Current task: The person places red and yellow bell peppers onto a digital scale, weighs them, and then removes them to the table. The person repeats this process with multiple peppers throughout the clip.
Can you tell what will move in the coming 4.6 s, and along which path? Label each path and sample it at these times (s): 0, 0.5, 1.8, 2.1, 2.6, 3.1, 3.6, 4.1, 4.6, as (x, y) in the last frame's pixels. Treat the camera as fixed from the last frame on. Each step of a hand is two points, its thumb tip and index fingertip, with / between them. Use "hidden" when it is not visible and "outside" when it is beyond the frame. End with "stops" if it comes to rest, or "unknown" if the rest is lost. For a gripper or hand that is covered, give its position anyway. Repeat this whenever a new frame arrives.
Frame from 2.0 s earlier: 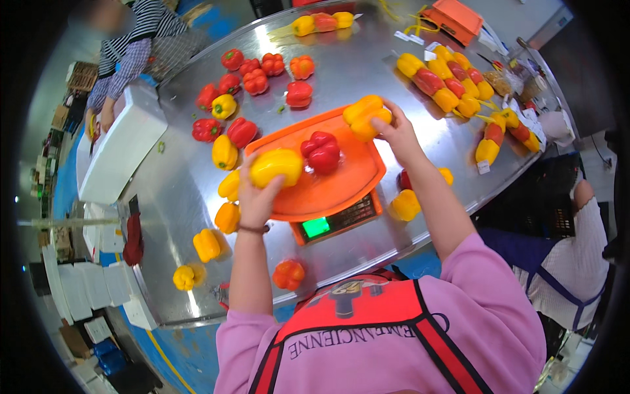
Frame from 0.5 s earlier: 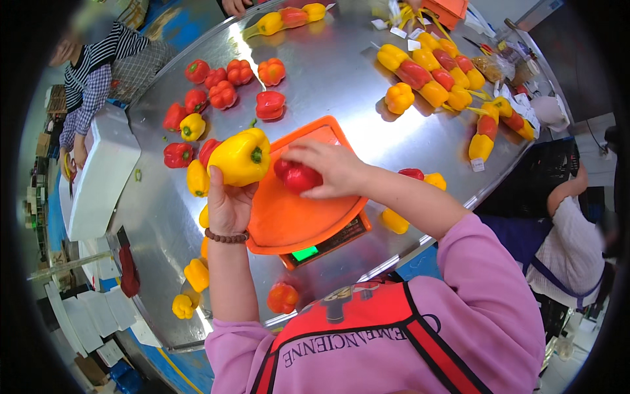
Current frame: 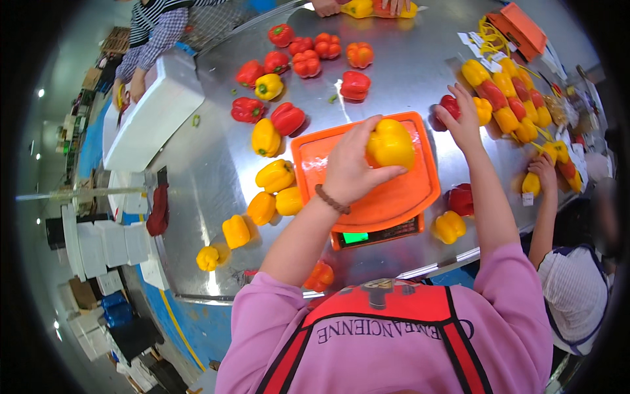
large yellow bell pepper: (391, 145) (459, 131) (449, 155) stops
left hand: (399, 171)/(378, 118) (357, 171)/(351, 169) (258, 257)/(248, 251) (261, 255)/(250, 249) (270, 253)/(258, 247) (278, 253)/(266, 247) (281, 250)/(270, 244) (273, 267)/(264, 260) (287, 296)/(315, 259)
right hand: (437, 115)/(450, 88) (452, 152)/(466, 112) unknown

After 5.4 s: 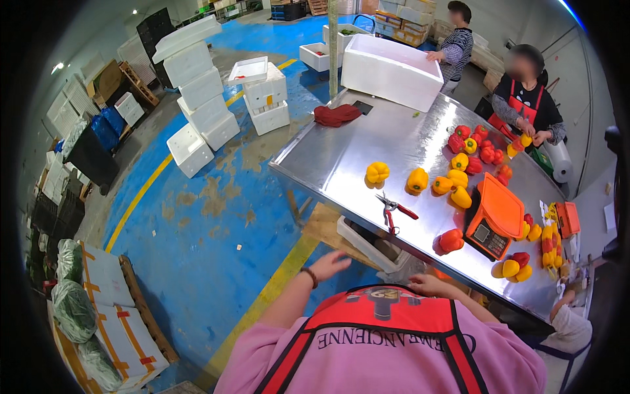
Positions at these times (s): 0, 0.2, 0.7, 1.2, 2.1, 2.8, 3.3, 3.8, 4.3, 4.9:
left hand: (348, 263)/(345, 253) (337, 304)/(331, 294) (314, 275)/(303, 263) (295, 293)/(286, 291) (236, 287)/(232, 287) (224, 250)/(223, 254) (227, 239)/(226, 244) (226, 246)/(224, 249) (230, 238)/(228, 243) (233, 243)/(231, 247)
right hand: (409, 286)/(408, 279) (409, 292)/(409, 288) (400, 293)/(400, 291) (399, 287)/(400, 287) (307, 202)/(310, 197) (276, 206)/(284, 200) (271, 214)/(281, 207) (271, 219)/(278, 214) (274, 219)/(280, 214) (279, 220)/(285, 214)

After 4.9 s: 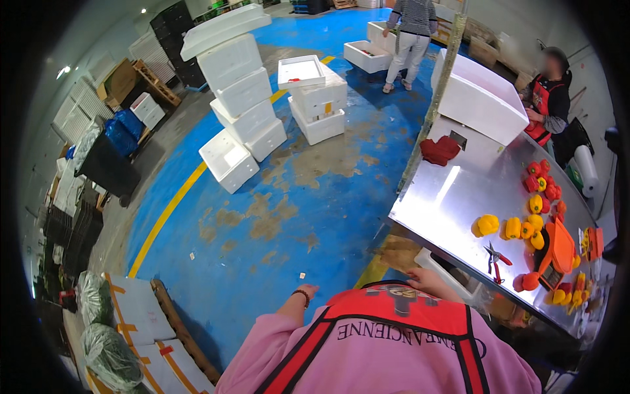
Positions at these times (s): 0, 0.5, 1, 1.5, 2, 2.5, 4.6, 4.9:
orange-red bell pepper: (529, 282) (529, 282) (529, 282) (529, 282) (531, 281) (552, 279) (572, 248) (572, 248)
left hand: (319, 286)/(314, 288) (315, 299)/(309, 298) (368, 259)/(363, 254) (484, 245)/(485, 231) (514, 281)/(518, 268) (531, 256)/(529, 252) (534, 202)/(527, 195) (527, 219)/(519, 210)
right hand: (409, 282)/(409, 272) (409, 285)/(409, 275) (451, 296)/(451, 288) (514, 298)/(516, 294) (523, 286)/(535, 277) (545, 290)/(555, 272) (575, 264)/(578, 258) (572, 265)/(573, 260)

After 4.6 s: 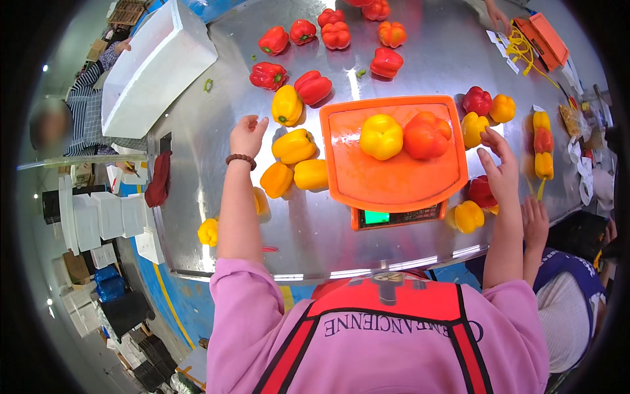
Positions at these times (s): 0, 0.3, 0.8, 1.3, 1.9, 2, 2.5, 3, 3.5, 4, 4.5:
round yellow bell pepper with green stem: (381, 137) (381, 137) (381, 137) (381, 137) (381, 137) (381, 137) (381, 137) (381, 137) (381, 137) (381, 139) (361, 136)
long golden bell pepper: (277, 179) (277, 179) (286, 183) (407, 178) (407, 178) (407, 178) (405, 168) (405, 169) (405, 169) (427, 175) (460, 157)
left hand: (267, 120)/(255, 118) (274, 156)/(262, 148) (306, 199)/(285, 160) (336, 174)/(306, 146) (275, 199)/(269, 188) (355, 202)/(336, 179) (409, 189)/(394, 159) (282, 203)/(256, 189) (275, 208)/(252, 195) (385, 155)/(371, 112) (336, 127)/(355, 117)
right hand: (478, 151)/(485, 128) (466, 158)/(470, 140) (444, 156)/(455, 125) (473, 182)/(482, 155) (447, 196)/(450, 177) (434, 190)/(436, 172) (427, 179)/(428, 165) (439, 285)/(442, 281) (455, 244)/(456, 232) (454, 183)/(442, 159) (493, 160)/(472, 146)

